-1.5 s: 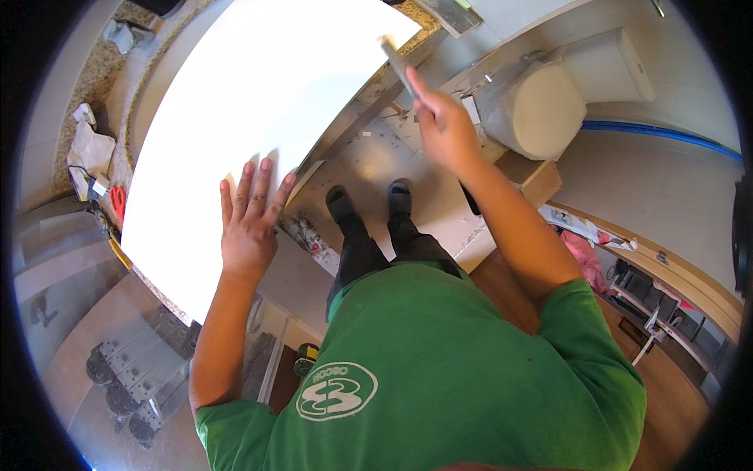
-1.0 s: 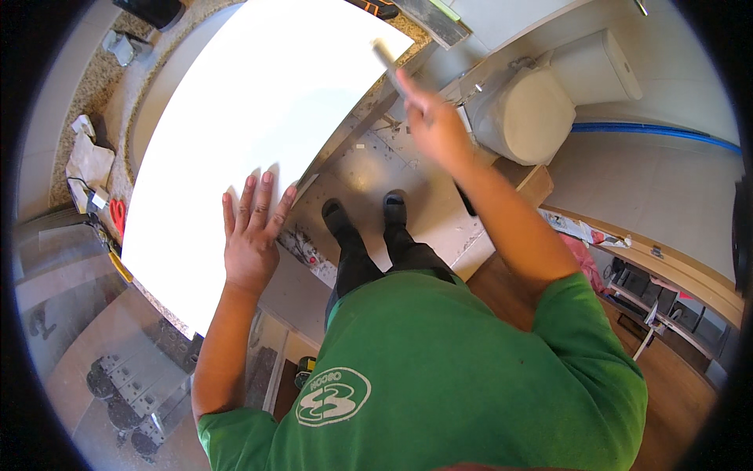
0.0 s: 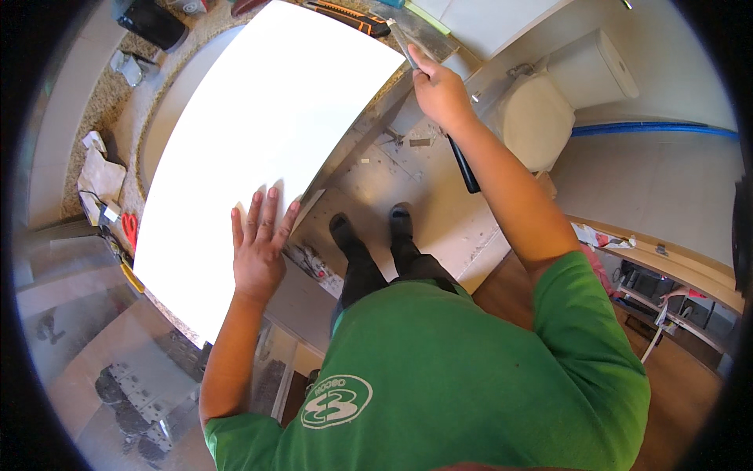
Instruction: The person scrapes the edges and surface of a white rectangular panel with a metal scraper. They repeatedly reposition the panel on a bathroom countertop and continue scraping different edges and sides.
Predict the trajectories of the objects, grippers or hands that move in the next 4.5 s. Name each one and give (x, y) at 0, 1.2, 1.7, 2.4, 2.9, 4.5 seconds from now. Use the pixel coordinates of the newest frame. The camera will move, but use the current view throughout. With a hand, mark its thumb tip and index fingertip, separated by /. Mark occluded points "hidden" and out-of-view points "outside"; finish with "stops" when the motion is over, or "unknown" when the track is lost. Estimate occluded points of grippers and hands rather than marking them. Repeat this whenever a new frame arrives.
white rectangular panel: (253, 151) (232, 151) (232, 151) (242, 158) (236, 171) (240, 166)
metal file scraper with black handle: (428, 92) (503, 262) (498, 228) (494, 204) (489, 212) (465, 238)
left hand: (265, 241)/(298, 201) (383, 85)/(400, 57) (226, 206)/(200, 192) (151, 220)/(135, 233) (186, 169)/(169, 159) (148, 195)/(149, 191)
right hand: (414, 80)/(407, 52) (503, 267)/(502, 253) (499, 235)/(493, 221) (497, 212)/(486, 200) (493, 224)/(487, 212) (456, 254)/(460, 259)

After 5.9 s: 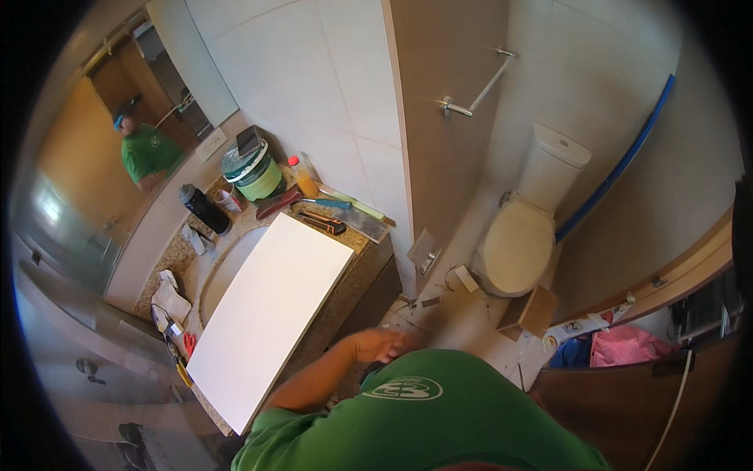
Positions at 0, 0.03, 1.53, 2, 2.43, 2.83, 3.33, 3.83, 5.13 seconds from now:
metal file scraper with black handle: (521, 377) (522, 375) (508, 373) (517, 345) (516, 341) hidden hidden hidden (494, 371)
smartphone: (247, 140) (247, 140) (246, 139) (246, 139) (240, 132) (255, 116) (257, 115) (241, 133) hidden
left hand: (395, 336)/(404, 344) (399, 325)/(408, 332) (250, 136)/(238, 138) (253, 136)/(230, 125) (250, 134)/(222, 117) (265, 132)/(220, 104) (270, 134)/(221, 104) (247, 139)/(224, 122) (300, 137)/(295, 126)
right hand: (513, 398)/(511, 401) (514, 397)/(513, 401) (495, 380)/(493, 387) (498, 342)/(497, 348) (496, 330)/(496, 336) (492, 314)/(493, 319) (489, 304)/(490, 308) (494, 314)/(494, 317) (484, 383)/(481, 385)

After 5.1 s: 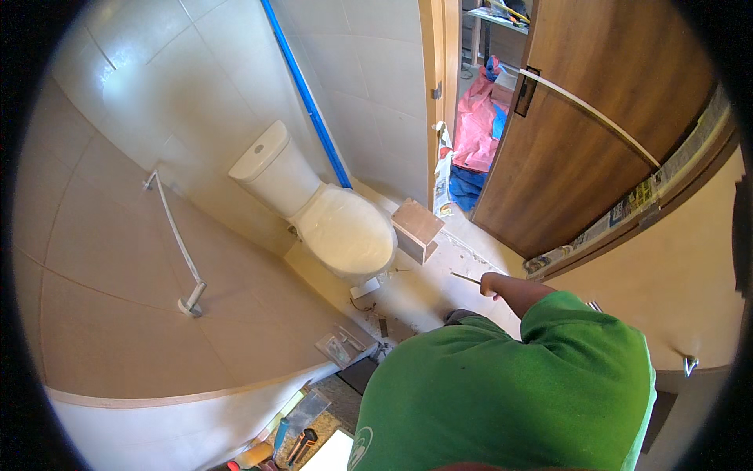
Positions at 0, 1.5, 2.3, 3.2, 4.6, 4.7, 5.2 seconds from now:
white rectangular panel: (332, 456) (398, 468) outside outside outside outside outside
metal file scraper with black handle: (474, 280) (419, 345) (317, 407) (311, 423) (308, 428) (313, 430) (327, 427)
left hand: (208, 450)/(195, 449) outside outside outside outside stops
right hand: (485, 292)/(486, 294) (416, 358)/(428, 348) (306, 425)/(305, 417) (313, 435)/(304, 425) (274, 436)/(273, 435) (277, 435)/(278, 434) (296, 428)/(299, 428)

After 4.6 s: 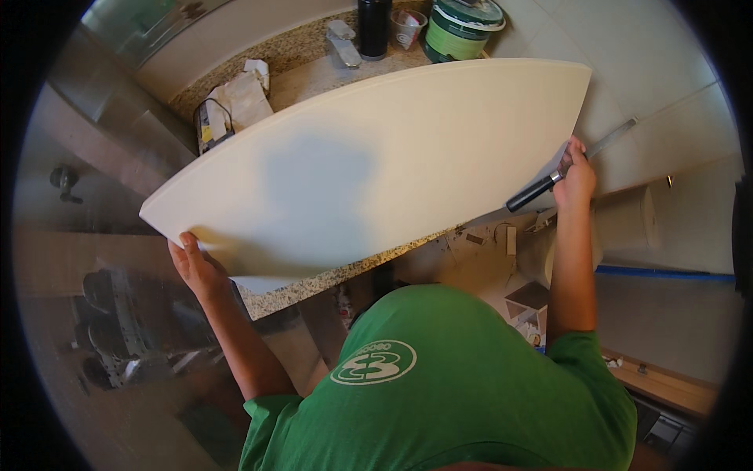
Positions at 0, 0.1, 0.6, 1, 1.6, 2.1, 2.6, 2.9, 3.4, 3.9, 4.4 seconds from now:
white rectangular panel: (382, 159) (388, 162) (384, 177) (379, 176) (385, 176) (398, 180) (417, 193) (420, 194) (401, 190) (362, 210) (361, 218)
metal file scraper with black handle: (562, 172) (561, 175) (545, 183) (544, 186) (544, 190) (543, 193) (592, 195) (594, 195) (593, 190) (608, 180) (611, 189)
left hand: (182, 234)/(183, 217) (179, 232)/(182, 215) (176, 235)/(186, 213) (178, 235)/(185, 215) (169, 236)/(179, 216) (165, 245)/(175, 220) (165, 276)/(178, 236) (166, 277)/(172, 237) (169, 267)/(181, 237) (192, 280)/(212, 246) (198, 298)/(204, 260)
right hand: (574, 141)/(571, 139) (575, 145)/(574, 146) (561, 159)/(561, 162) (557, 160)/(556, 162) (554, 162)/(548, 156) (553, 167)/(548, 159) (609, 168)/(603, 156) (602, 167)/(599, 153) (606, 152)/(600, 144) (617, 144)/(611, 143) (621, 157)/(617, 155)

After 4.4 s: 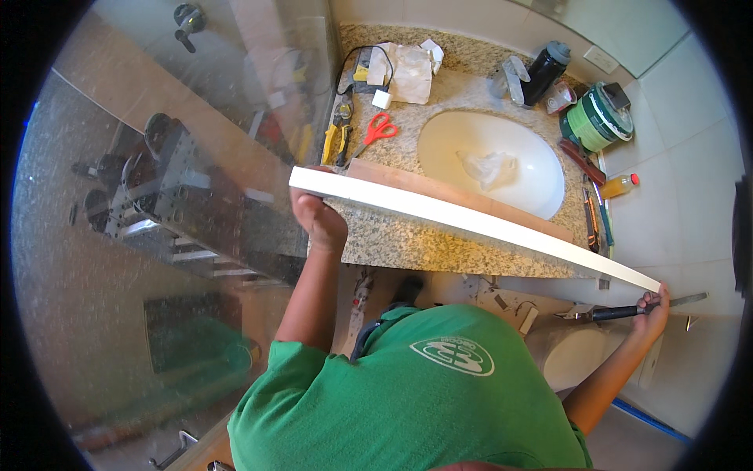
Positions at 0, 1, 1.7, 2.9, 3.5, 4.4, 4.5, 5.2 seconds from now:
white rectangular panel: (476, 224) (517, 299) (509, 315) (497, 241) (496, 236) (492, 225) (491, 225) (486, 223)
metal file scraper with black handle: (645, 309) (613, 355) (587, 372) (567, 312) (565, 308) (547, 343) (544, 342) (531, 347)
left hand: (302, 200)/(319, 173) (245, 251)/(262, 220) (291, 313)/(293, 289) (323, 235)/(326, 243) (329, 248)/(334, 263) (370, 277)/(382, 284) (374, 280)/(384, 284) (344, 251)/(354, 261)
right hand: (664, 286)/(661, 283) (637, 329)/(622, 321) (597, 351)/(594, 354) (571, 294)/(569, 285) (572, 286)/(569, 283) (537, 341)/(537, 338) (534, 340)/(533, 337) (529, 337)/(528, 331)

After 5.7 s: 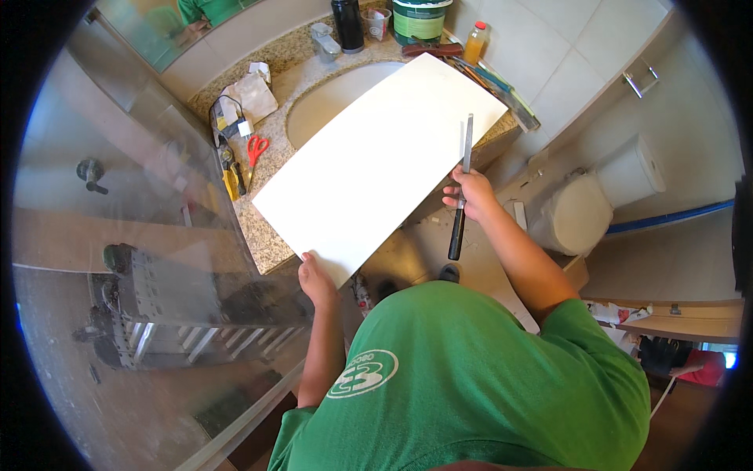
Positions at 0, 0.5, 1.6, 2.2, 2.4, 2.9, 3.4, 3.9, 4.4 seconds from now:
white rectangular panel: (371, 159) (360, 169) (356, 191) (347, 219) (345, 219) hidden hidden hidden hidden
metal file scraper with black handle: (464, 188) (447, 188) (453, 302) (386, 300) (382, 297) (378, 305) (366, 305) (365, 302) (350, 282)
left hand: (303, 253)/(319, 262) (303, 268)/(318, 268) (300, 207)/(281, 191) (329, 187)/(307, 159) (329, 181)/(308, 152) unknown
right hand: (453, 171)/(453, 171) (437, 165)/(436, 168) (452, 307)/(455, 307) (402, 317)/(385, 297) (396, 317)/(379, 294) (391, 323)/(376, 302) (385, 323)/(365, 303) (380, 319)/(360, 295) (371, 305)/(352, 282)

